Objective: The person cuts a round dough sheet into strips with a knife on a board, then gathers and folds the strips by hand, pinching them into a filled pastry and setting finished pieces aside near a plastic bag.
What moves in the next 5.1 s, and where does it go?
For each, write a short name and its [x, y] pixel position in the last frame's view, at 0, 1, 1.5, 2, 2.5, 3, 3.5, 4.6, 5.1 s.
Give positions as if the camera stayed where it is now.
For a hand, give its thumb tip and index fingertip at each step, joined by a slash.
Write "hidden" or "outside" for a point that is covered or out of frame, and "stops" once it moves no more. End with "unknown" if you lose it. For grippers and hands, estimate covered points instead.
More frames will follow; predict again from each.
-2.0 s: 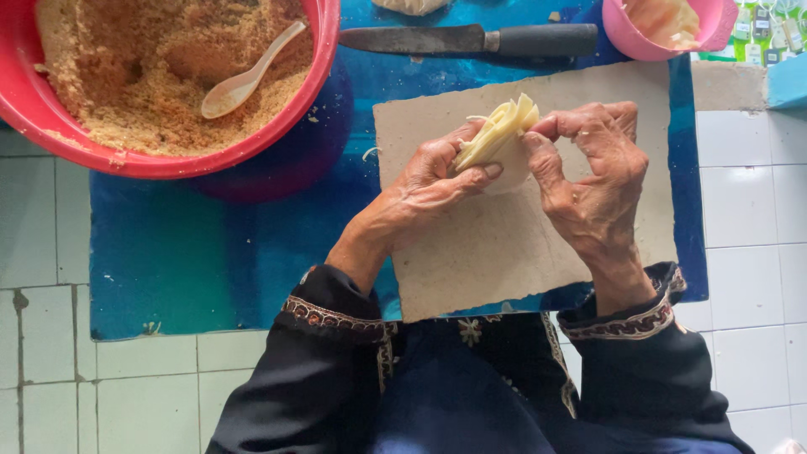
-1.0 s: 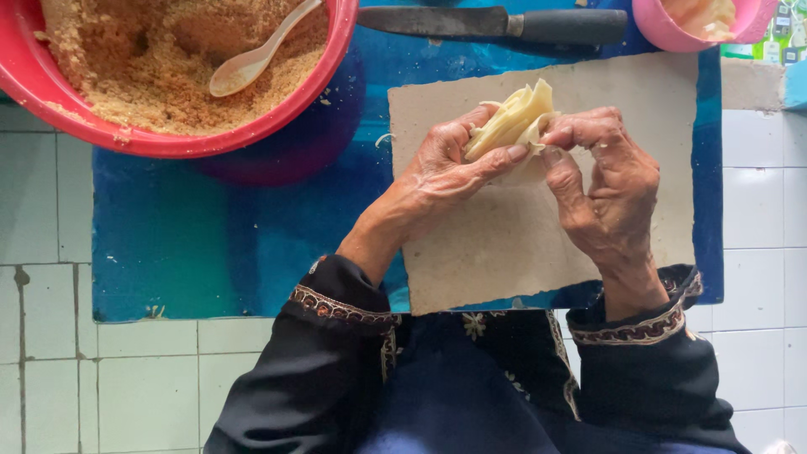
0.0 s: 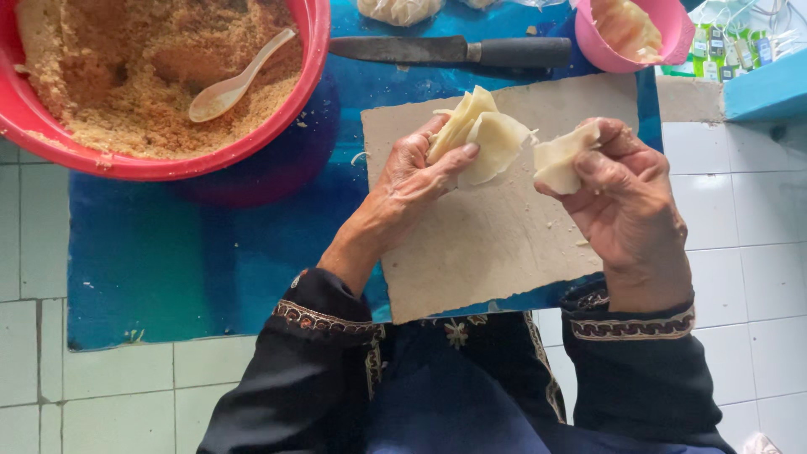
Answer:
stack of thin dough wrappers: [479, 136] [474, 151] [478, 153] [398, 93] [436, 111] [458, 126] stops
thin dough wrapper with ragged edge: [564, 158] [517, 150] [552, 144] [488, 117] [505, 134] [504, 134] [503, 131] [495, 121] [504, 128]
left hand: [480, 145]/[486, 120] [482, 145]/[485, 123] [483, 147]/[487, 124] [385, 82]/[380, 68] [420, 98]/[427, 82] [445, 114]/[451, 93] stops
right hand: [592, 154]/[588, 130] [530, 167]/[539, 124] [579, 141]/[595, 110] [501, 130]/[496, 114] [533, 141]/[540, 125] [511, 124]/[512, 111] [504, 110]/[504, 102] [516, 152]/[510, 146] [584, 126]/[574, 119]

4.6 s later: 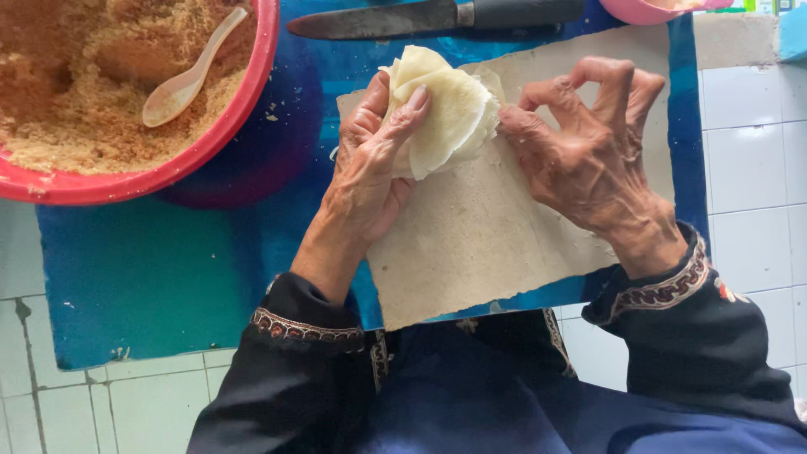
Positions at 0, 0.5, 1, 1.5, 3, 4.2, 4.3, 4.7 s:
stack of thin dough wrappers: [439, 108] [442, 108] [436, 98] [450, 113] [407, 68] stops
left hand: [420, 93]/[430, 69] [423, 95]/[431, 71] [413, 86]/[424, 63] [457, 124]/[472, 79] [417, 101]/[390, 31] [421, 101]/[390, 33] [422, 102]/[395, 36] [421, 102]/[397, 35]
right hand: [519, 133]/[511, 126] [601, 95]/[589, 87] [537, 137]/[532, 120] [470, 150]/[463, 126] [533, 86]/[542, 80] [510, 218]/[498, 198] [502, 232]/[489, 207] [496, 218]/[497, 197]

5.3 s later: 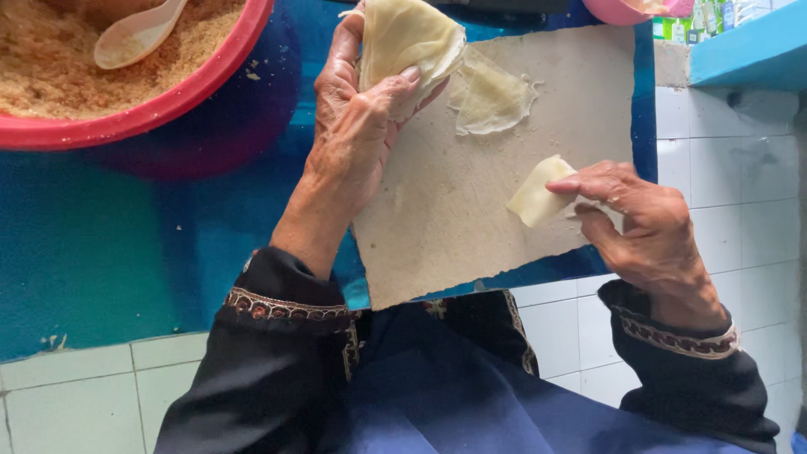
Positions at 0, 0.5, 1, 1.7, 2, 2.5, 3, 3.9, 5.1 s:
stack of thin dough wrappers: [409, 45] [410, 42] [413, 40] [411, 42] [412, 47] [446, 70] [455, 79] [455, 79] [442, 63]
small folded dough wrapper: [543, 192] [573, 165] [540, 121] [490, 113] [494, 120] hidden hidden hidden hidden
thin pale dough wrapper: hidden hidden hidden hidden hidden hidden hidden [472, 86] [494, 113]
left hand: [423, 73]/[398, 6] [419, 75]/[396, 3] [423, 76]/[401, 5] [421, 76]/[403, 11] [423, 74]/[404, 10] [437, 87]/[440, 33] [454, 137]/[461, 42] [468, 104]/[468, 53] [430, 65]/[430, 17]
right hand: [577, 209]/[560, 185] [588, 187]/[573, 170] [555, 127]/[554, 113] [518, 127]/[508, 114] [515, 130]/[512, 122] [471, 134]/[476, 94] [476, 122]/[487, 98] [472, 123]/[488, 88] [509, 124]/[519, 108]

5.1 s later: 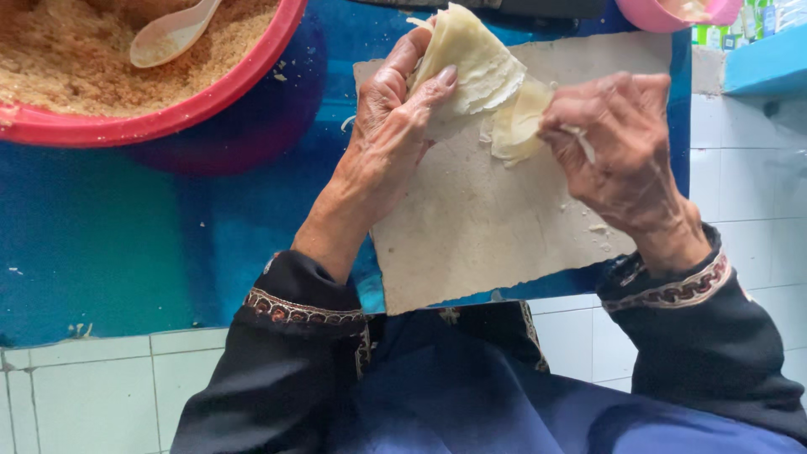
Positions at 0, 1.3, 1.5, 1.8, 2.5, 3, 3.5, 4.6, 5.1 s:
stack of thin dough wrappers: [469, 69] [493, 91] [496, 96] [496, 94] [507, 109] [488, 114] [496, 127] [491, 117] [464, 78]
thin pale dough wrapper: [521, 124] [538, 140] [538, 140] [538, 140] hidden hidden hidden hidden hidden
thin pale dough wrapper: hidden hidden hidden hidden [568, 62] [522, 77] [527, 64] [610, 65] [542, 129]
thin pale dough wrapper: hidden hidden hidden hidden hidden hidden hidden [496, 92] [456, 42]
left hand: [457, 72]/[459, 22] [502, 148]/[497, 54] [494, 140]/[504, 45] [478, 141]/[489, 66] [504, 120]/[507, 57] [499, 97]/[502, 86] [489, 93]/[517, 111] [496, 115]/[516, 96] [449, 66]/[467, 38]
right hand: [536, 134]/[547, 118] [519, 125]/[526, 105] [518, 130]/[525, 110] [493, 155]/[510, 112] [594, 65]/[580, 58] [569, 72]/[555, 66] [542, 86]/[559, 71] [657, 52]/[639, 49] [574, 105]/[584, 95]

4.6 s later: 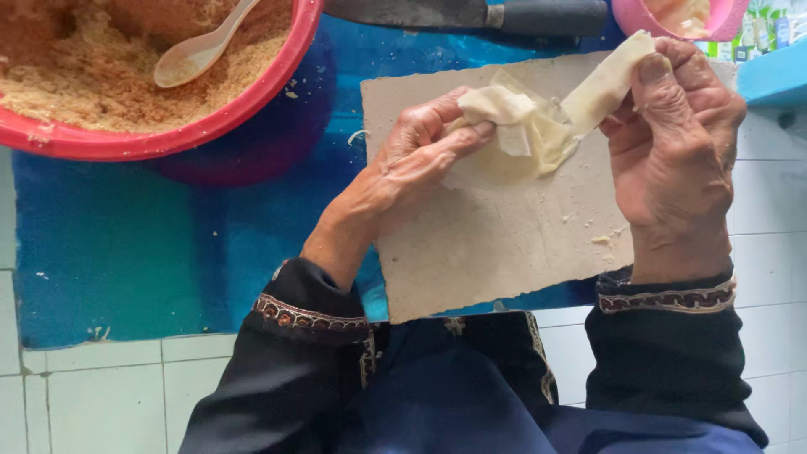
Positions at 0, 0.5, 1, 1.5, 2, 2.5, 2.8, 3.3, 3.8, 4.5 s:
stack of thin dough wrappers: [492, 132] [465, 95] [473, 99] [483, 129] [484, 129] [482, 131] [485, 135] [484, 116] [483, 113] [492, 117]
thin pale dough wrapper: [607, 83] [541, 144] [535, 155] [534, 165] [534, 165] [534, 165] [534, 165] [534, 165] hidden hidden
thin pale dough wrapper: [497, 108] [460, 61] [468, 68] [500, 92] [523, 92] [526, 109] [528, 115] [555, 122] [547, 171] [537, 192]
left hand: [496, 130]/[517, 112] [450, 84]/[469, 57] [458, 92]/[476, 61] [475, 104]/[502, 104] [511, 139]/[512, 125] [506, 132]/[505, 133] [509, 135]/[503, 134] [475, 96]/[484, 68] [483, 105]/[471, 36] [472, 173]/[488, 42]
right hand: [653, 70]/[636, 67] [573, 121]/[583, 111] [534, 191]/[543, 171] [505, 112]/[515, 87] [560, 106]/[547, 101] [560, 122]/[551, 101] [551, 127]/[544, 117] [569, 139]/[579, 127] [559, 186]/[554, 181] [509, 146]/[513, 129]

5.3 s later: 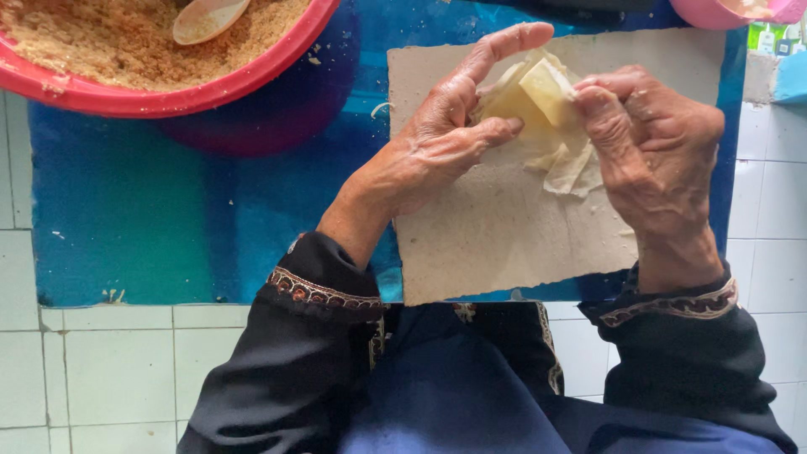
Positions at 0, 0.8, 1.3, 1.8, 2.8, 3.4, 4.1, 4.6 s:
thin pale dough wrapper: [551, 91] [535, 119] [548, 113] [579, 115] [584, 170] [579, 176] stops
left hand: [534, 132]/[544, 30] [521, 125]/[548, 55] [530, 137]/[550, 56] [523, 134]/[549, 60] [517, 132]/[532, 41] stops
right hand: [580, 104]/[575, 93] [541, 124]/[550, 96] [548, 138]/[573, 82] [584, 136]/[601, 108] [603, 182]/[614, 160] [608, 187]/[615, 162] [597, 153]/[599, 147] [595, 171]/[595, 151]

